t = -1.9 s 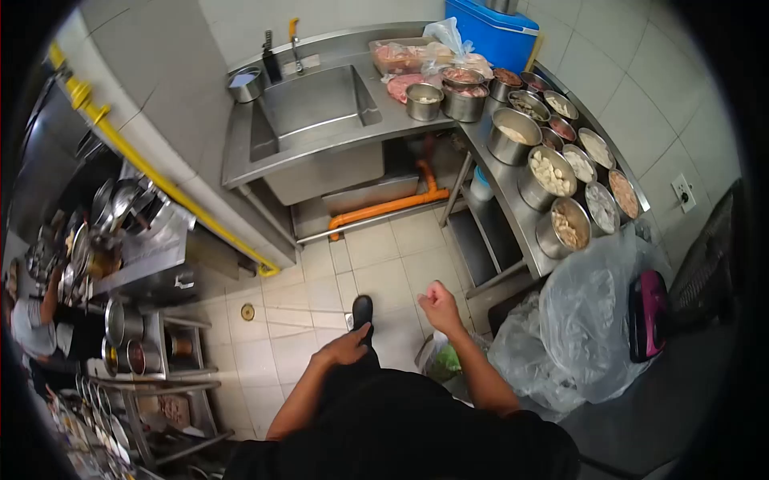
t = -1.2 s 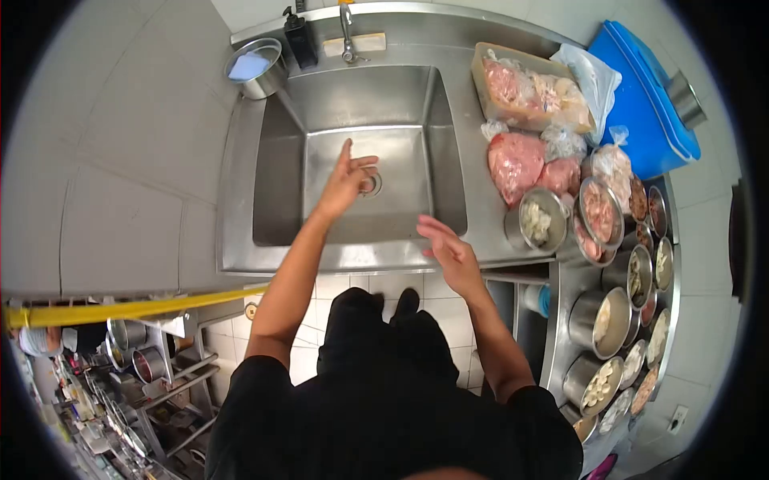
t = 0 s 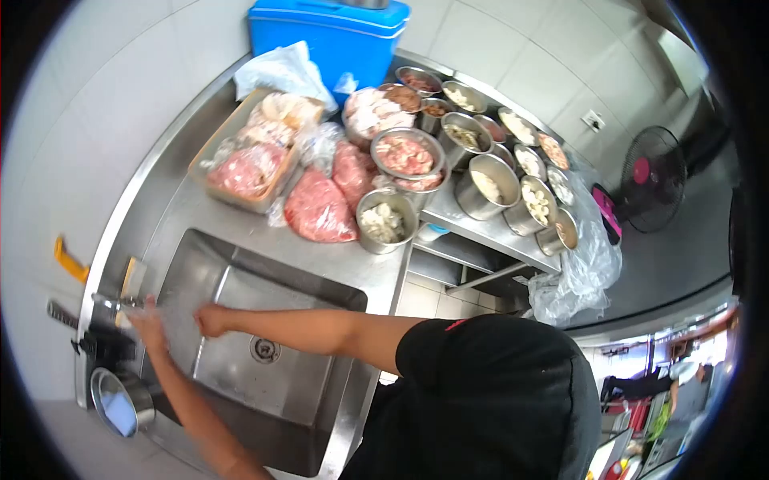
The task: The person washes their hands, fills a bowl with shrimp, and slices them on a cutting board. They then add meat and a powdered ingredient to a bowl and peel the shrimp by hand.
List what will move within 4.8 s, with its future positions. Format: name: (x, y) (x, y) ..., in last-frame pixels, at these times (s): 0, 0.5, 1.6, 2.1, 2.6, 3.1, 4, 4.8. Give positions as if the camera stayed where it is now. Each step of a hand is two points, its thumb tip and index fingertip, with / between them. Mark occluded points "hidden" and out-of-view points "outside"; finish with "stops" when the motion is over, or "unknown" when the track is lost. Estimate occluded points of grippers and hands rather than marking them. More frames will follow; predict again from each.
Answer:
small steel mixing bowl: hidden hidden hidden outside outside outside (641, 440) (570, 360)
left hand: (147, 297)/(129, 301) (180, 310)/(154, 290) (493, 308)/(493, 288) (519, 392)/(520, 378) (522, 446)/(520, 435) (528, 454)/(525, 446) (589, 422)/(586, 424) (548, 374)/(552, 373)
right hand: (209, 336)/(209, 331) (250, 327)/(243, 325) (584, 309)/(582, 301) (584, 457)/(582, 458) outside outside (628, 455)/(631, 453) (515, 380)/(510, 372)

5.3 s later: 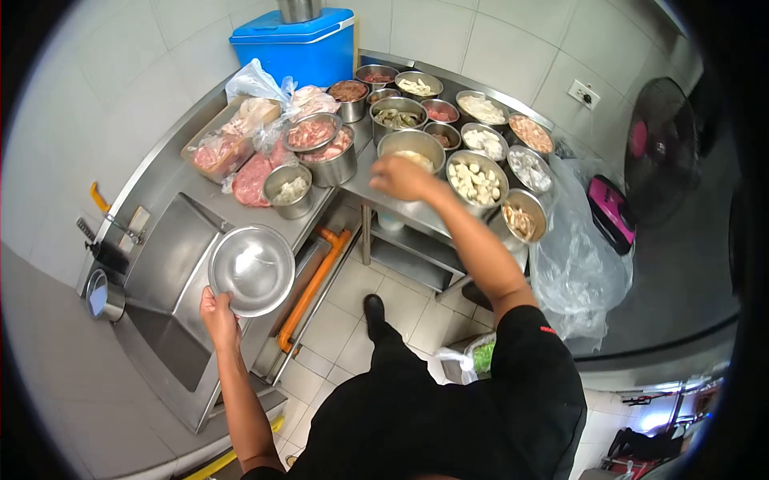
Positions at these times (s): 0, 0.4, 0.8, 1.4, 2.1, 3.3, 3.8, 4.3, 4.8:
small steel mixing bowl: (251, 270) (302, 142) (337, 104) (349, 99) (344, 97) (354, 101) (328, 121) (372, 158) (402, 305)
handful of raw shrimp: hidden hidden hidden (402, 126) (366, 73) (357, 109) (331, 131) (373, 169) (403, 305)
left hand: (228, 291)/(225, 288) (276, 156)/(275, 152) (316, 112)/(316, 111) (329, 107)/(330, 107) (325, 105)/(325, 102) (333, 109)/(333, 108) (306, 128)/(308, 121) (341, 162)/(342, 155) (371, 297)/(378, 289)
right hand: (377, 185)/(376, 176) (407, 118)/(409, 114) (409, 115)/(415, 111) (386, 104)/(396, 106) (379, 65)/(385, 70) (387, 87)/(393, 90) (401, 102)/(405, 105) (406, 117)/(405, 105) (455, 310)/(456, 303)

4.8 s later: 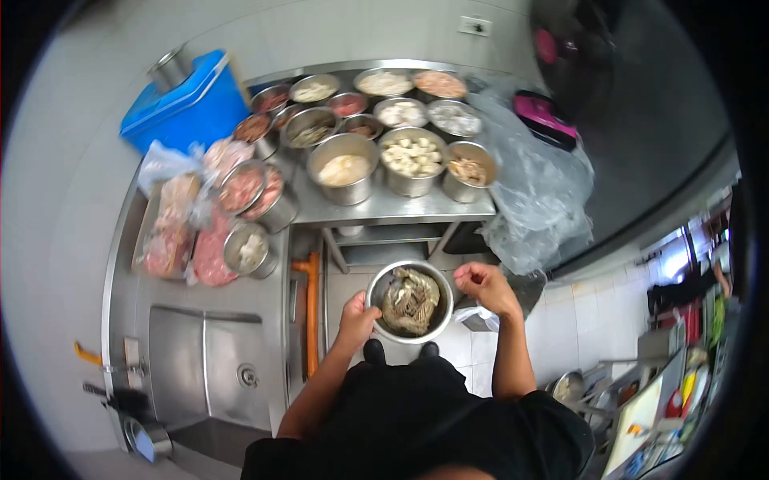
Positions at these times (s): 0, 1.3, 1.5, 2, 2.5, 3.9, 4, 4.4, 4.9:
small steel mixing bowl: (410, 302) (659, 375) (663, 395) (661, 411) stops
chef's knife with yellow handle: (649, 427) (660, 422) (654, 425) (645, 443) (649, 467) (628, 461) stops
handful of raw shrimp: (410, 301) (658, 376) (662, 395) (660, 411) stops
left hand: (379, 311)/(381, 300) (658, 360)/(660, 361) (664, 382)/(665, 383) (668, 402)/(667, 400) (655, 423)/(663, 415) (641, 432)/(643, 433) (638, 435)/(639, 436) stops
right hand: (458, 282)/(455, 276) (639, 421)/(641, 430) (642, 428)/(643, 435) (640, 441)/(638, 442) (621, 467)/(620, 467) (612, 464)/(612, 465) stops

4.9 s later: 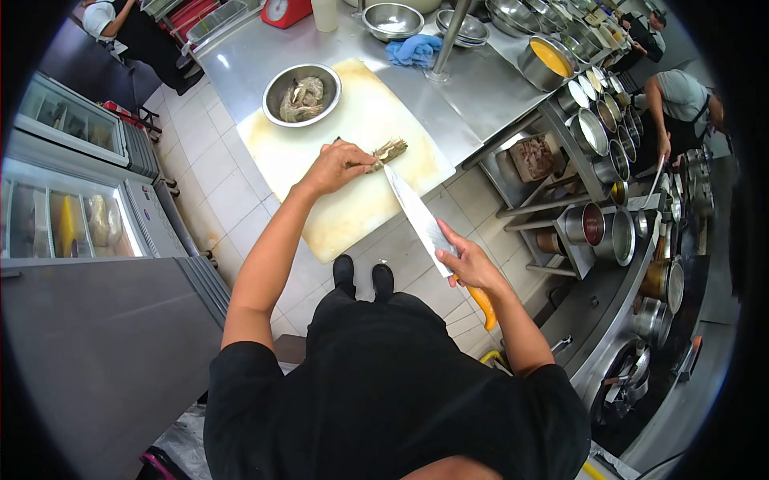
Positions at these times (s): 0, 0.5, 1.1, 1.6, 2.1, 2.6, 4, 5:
whole raw shrimp: (377, 160) (376, 158) (379, 159) (374, 160) (370, 160) (365, 177) (365, 177) (372, 171)
left hand: (367, 170)/(373, 163) (366, 171)/(373, 164) (369, 171)/(374, 165) (367, 172)/(370, 165) (363, 173)/(366, 166) (180, 301)/(148, 264) (167, 475)/outside (366, 187)/(368, 180)
right hand: (438, 257)/(438, 224) (437, 254)/(436, 221) (427, 250)/(427, 217) (425, 249)/(424, 215) (416, 247)/(417, 212) (418, 243)/(420, 207) (420, 252)/(422, 215) (428, 248)/(424, 213)

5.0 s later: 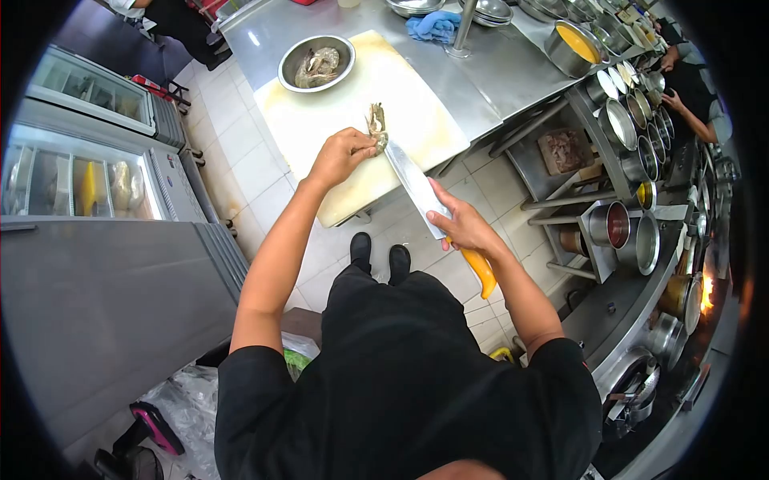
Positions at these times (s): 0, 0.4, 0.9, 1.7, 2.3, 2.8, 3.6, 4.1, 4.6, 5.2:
chef's knife with yellow handle: (437, 217) (441, 221) (433, 227) (436, 232) (435, 239) (430, 236) (423, 244) (461, 241) (446, 210) (437, 196)
whole raw shrimp: (380, 136) (378, 137) (377, 136) (373, 139) (372, 140) (366, 140) (361, 139) (361, 132) (365, 99) (365, 99)
left hand: (373, 153)/(376, 145) (374, 152)/(376, 144) (374, 151)/(373, 144) (368, 161)/(368, 154) (367, 160)/(366, 154) (366, 161)/(363, 157) (366, 160)/(362, 160) (378, 152)/(363, 135) (326, 56)/(321, 45) (305, 41)/(298, 40)
right hand: (431, 218)/(431, 182) (432, 222)/(429, 184) (424, 227)/(423, 192) (426, 231)/(425, 195) (422, 238)/(422, 200) (419, 235)/(418, 198) (414, 240)/(415, 204) (454, 248)/(459, 214) (439, 213)/(445, 218) (431, 204)/(435, 205)

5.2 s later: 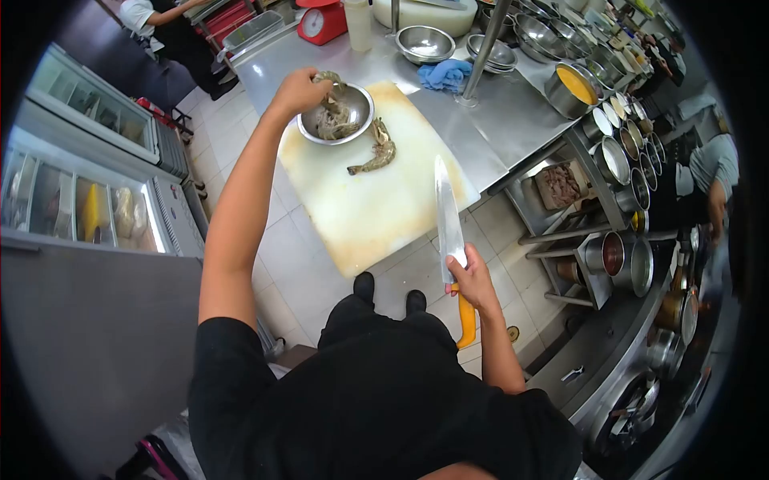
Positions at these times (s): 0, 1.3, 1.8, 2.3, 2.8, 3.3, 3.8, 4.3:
chef's knife with yellow handle: (453, 250) (460, 284) (459, 280) (463, 275) (446, 277) (442, 283) (440, 280) (433, 293)
whole raw shrimp: (328, 84) (391, 195) (388, 197) (389, 196) (384, 195) (382, 199) (380, 203) (374, 201)
left hand: (329, 92)/(321, 90) (380, 210)/(385, 201) (381, 212)/(384, 204) (381, 211)/(385, 205) (383, 212)/(384, 205) (379, 215)/(378, 208) (377, 221)/(376, 214) (377, 221)/(374, 215)
right hand: (449, 258)/(451, 258) (454, 286)/(451, 252) (453, 284)/(450, 249) (456, 279)/(451, 245) (435, 274)/(434, 241) (433, 281)/(431, 247) (428, 276)/(426, 243) (424, 289)/(424, 255)

